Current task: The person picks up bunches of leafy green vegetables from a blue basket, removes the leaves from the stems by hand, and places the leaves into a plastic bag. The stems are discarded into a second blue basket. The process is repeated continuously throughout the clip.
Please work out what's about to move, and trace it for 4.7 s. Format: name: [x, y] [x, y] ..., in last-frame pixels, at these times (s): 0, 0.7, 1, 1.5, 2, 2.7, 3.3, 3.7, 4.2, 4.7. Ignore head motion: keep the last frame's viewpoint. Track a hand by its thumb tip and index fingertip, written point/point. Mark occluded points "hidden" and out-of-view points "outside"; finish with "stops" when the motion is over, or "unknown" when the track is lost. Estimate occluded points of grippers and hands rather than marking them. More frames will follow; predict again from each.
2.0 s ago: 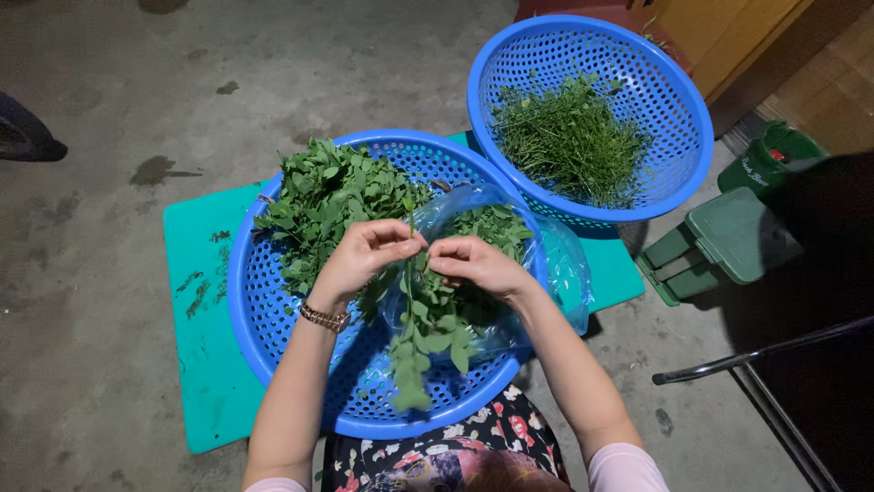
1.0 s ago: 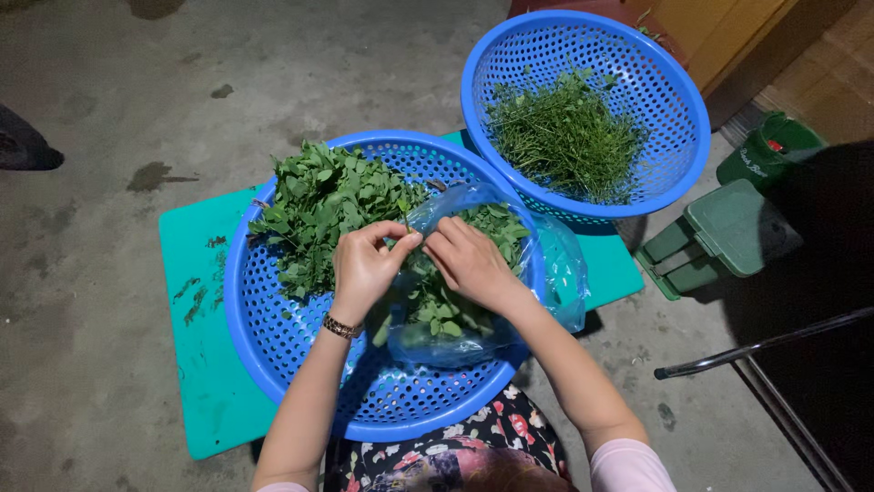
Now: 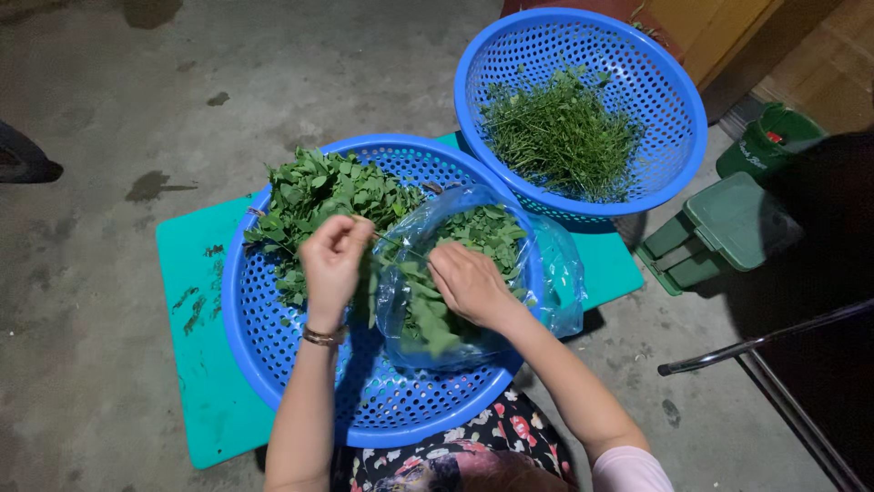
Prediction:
large leafy green branch: [410, 280] [383, 263] [382, 275] [397, 294] [405, 239] [418, 249] [417, 245] [403, 230] [461, 237] [422, 227]
left hand: [369, 228]/[371, 231] [300, 224]/[299, 226] [370, 225]/[361, 232] [393, 227]/[390, 235] [353, 204]/[356, 208] [383, 204]/[385, 213] [376, 203]/[376, 210] [354, 183]/[360, 193] [417, 203]/[419, 216] [373, 190]/[377, 197]
right hand: [430, 269]/[439, 266] [482, 256]/[484, 232] [472, 257]/[472, 246] [413, 270]/[414, 260] [485, 274]/[491, 270] [457, 261]/[454, 245] [443, 266]/[447, 265] [502, 299]/[506, 295] [449, 236]/[440, 221] [447, 266]/[450, 266]

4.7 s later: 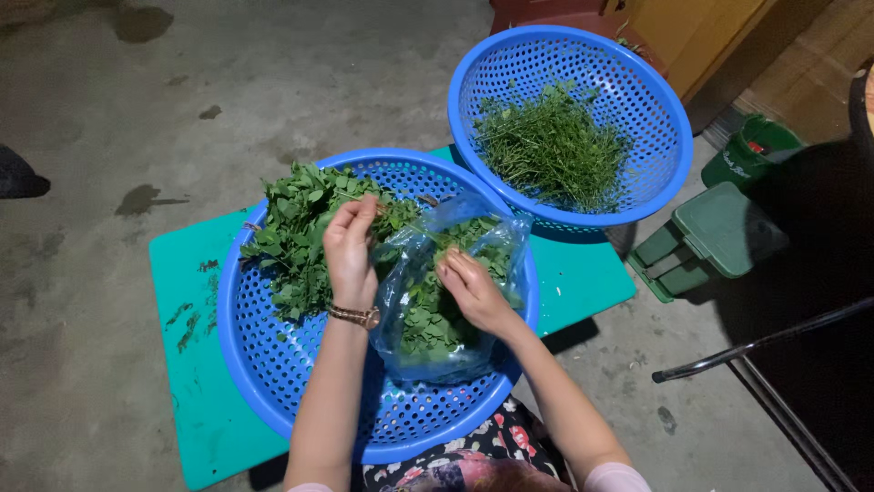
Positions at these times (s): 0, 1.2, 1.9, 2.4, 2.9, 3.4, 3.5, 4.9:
large leafy green branch: [417, 235] [364, 221] [371, 228] [415, 233] [559, 88] hidden hidden hidden
translucent blue plastic bag: [449, 290] [449, 290] [456, 286] [478, 282] [478, 282] [482, 278] [482, 279] [458, 294]
left hand: [368, 199]/[372, 206] [330, 223]/[336, 220] [338, 227]/[342, 222] [399, 229]/[399, 223] [444, 267]/[441, 251] [417, 306]/[408, 272] [417, 303]/[403, 268] [417, 354]/[378, 288]
right hand: [443, 273]/[445, 273] [473, 235]/[470, 232] [473, 264]/[454, 238] [444, 262]/[435, 223] [550, 94]/[563, 79] [549, 214]/[559, 172] [549, 239]/[563, 189] [501, 284]/[503, 256]

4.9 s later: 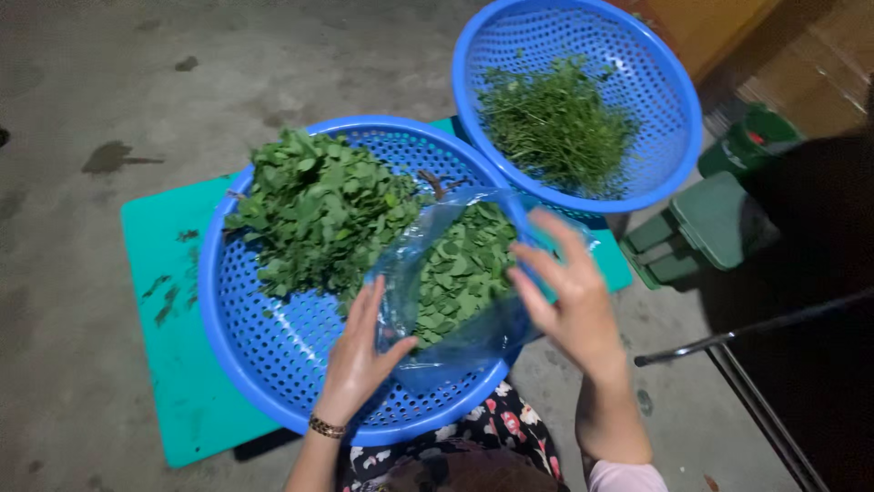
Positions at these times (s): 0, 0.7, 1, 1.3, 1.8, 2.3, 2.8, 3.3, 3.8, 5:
small leafy green sprig: hidden [316, 273] [302, 259] [314, 261] [406, 308] [427, 306] [385, 271] [406, 316] [396, 296] [310, 290]
left hand: [414, 342]/[376, 272] [305, 285]/[295, 283] [270, 275]/[267, 270] [257, 308]/[256, 297] [375, 284]/[377, 275] [395, 256]/[400, 264] [336, 239]/[345, 240] [404, 258]/[398, 265] [372, 233]/[375, 243] [268, 275]/[274, 279]
right hand: [511, 280]/[515, 251] [485, 311]/[488, 294] [473, 311]/[474, 299] [422, 317]/[417, 296] [390, 292]/[389, 281] [427, 282]/[427, 271] [477, 298]/[479, 290] [476, 283]/[477, 276] [468, 289]/[473, 284] [491, 260]/[491, 253]

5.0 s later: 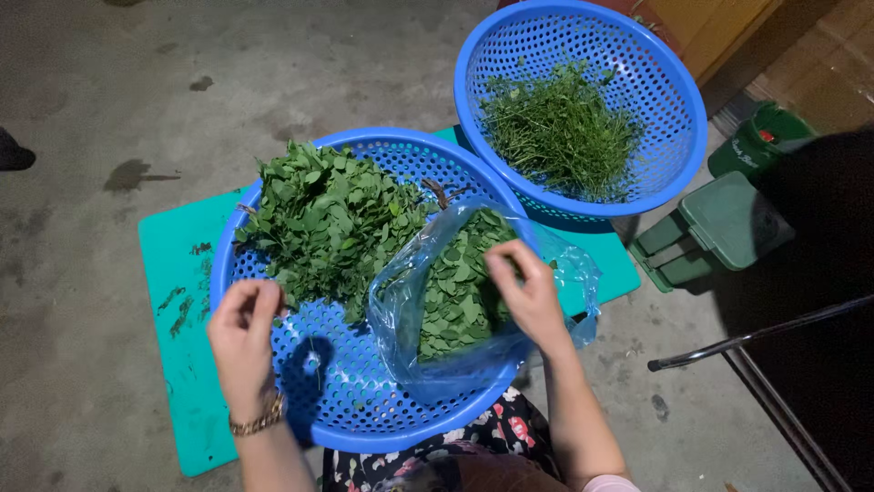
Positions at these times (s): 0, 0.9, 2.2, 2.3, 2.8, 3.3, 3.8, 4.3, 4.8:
small leafy green sprig: [311, 303] [352, 377] stops
thin green sprig: hidden [315, 294] [314, 291] [319, 291] [387, 323] [393, 319] [296, 347] [334, 382] hidden
left hand: [271, 290]/[278, 294] [303, 297]/[294, 292] [281, 297]/[280, 298] [282, 300]/[283, 299] [358, 321]/[353, 318] [365, 326]/[359, 322] [263, 351]/[260, 349] [312, 368]/[303, 353] [312, 302]/[306, 300]
right hand: [486, 267]/[487, 260] [476, 303]/[473, 286] [468, 300]/[468, 291] [465, 298]/[465, 288] [378, 322]/[363, 298] [389, 325]/[390, 326] [497, 271]/[490, 275] [481, 299]/[480, 273] [483, 301]/[484, 275]

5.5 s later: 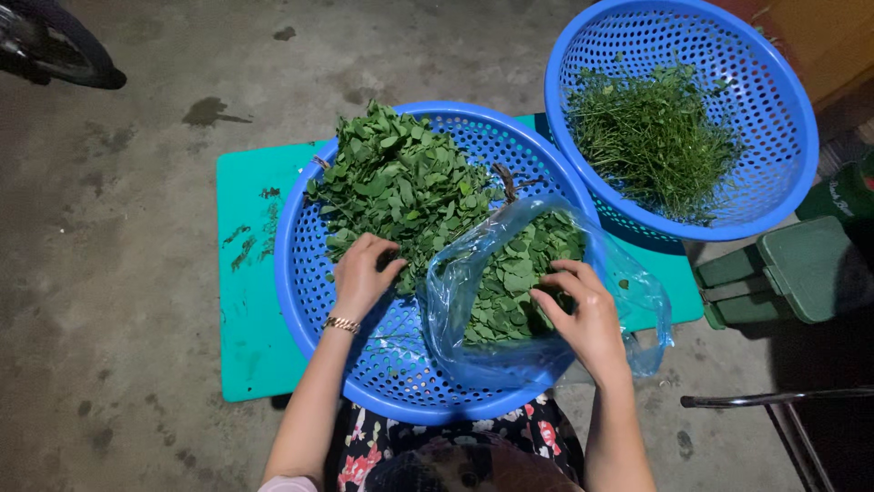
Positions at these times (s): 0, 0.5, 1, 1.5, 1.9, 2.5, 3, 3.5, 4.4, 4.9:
tiny wilted green sprig: [399, 267] [386, 286] [447, 299] [382, 289] [377, 347] [384, 357] stops
long leafy green sprig: hidden hidden hidden hidden hidden [384, 235] [359, 227] [354, 245] [349, 258] [400, 237]
left hand: [398, 259]/[392, 252] [381, 252]/[385, 253] [423, 274]/[426, 270] [357, 250]/[359, 249] [360, 320]/[357, 307] [373, 253]/[364, 246] [318, 249]/[312, 240] [296, 250]/[293, 239] [304, 250]/[302, 247] [337, 256]/[335, 247]
right hand: [535, 295]/[544, 280] [526, 295]/[532, 285] [440, 306]/[445, 280] [502, 306]/[506, 300] [544, 282]/[542, 274] [532, 303]/[533, 283] [527, 293]/[530, 273] [523, 293]/[526, 283] [526, 294]/[526, 286] [540, 278]/[540, 267]

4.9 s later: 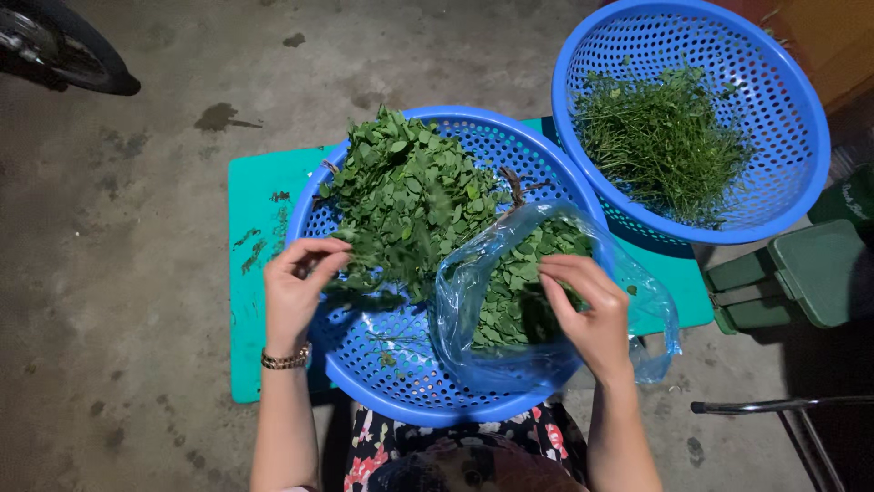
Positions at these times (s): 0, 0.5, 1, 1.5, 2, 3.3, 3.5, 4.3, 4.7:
long leafy green sprig: [403, 239] [483, 341] [514, 325] [438, 281] [485, 293] [505, 264] [481, 268] [361, 347] [397, 348]
left hand: [340, 259]/[338, 250] [419, 285]/[421, 278] [444, 281]/[446, 273] [384, 247]/[384, 241] [440, 275]/[438, 268] [467, 252]/[465, 245] [454, 241]/[452, 237] [337, 341]/[333, 335] [379, 355]/[374, 349]
right hand: [543, 279]/[543, 268] [436, 297]/[439, 281] [466, 287]/[468, 281] [532, 290]/[532, 282] [526, 299]/[519, 280] [486, 267]/[470, 268] [486, 276]/[483, 291] [555, 296]/[555, 276] [543, 302]/[545, 293]

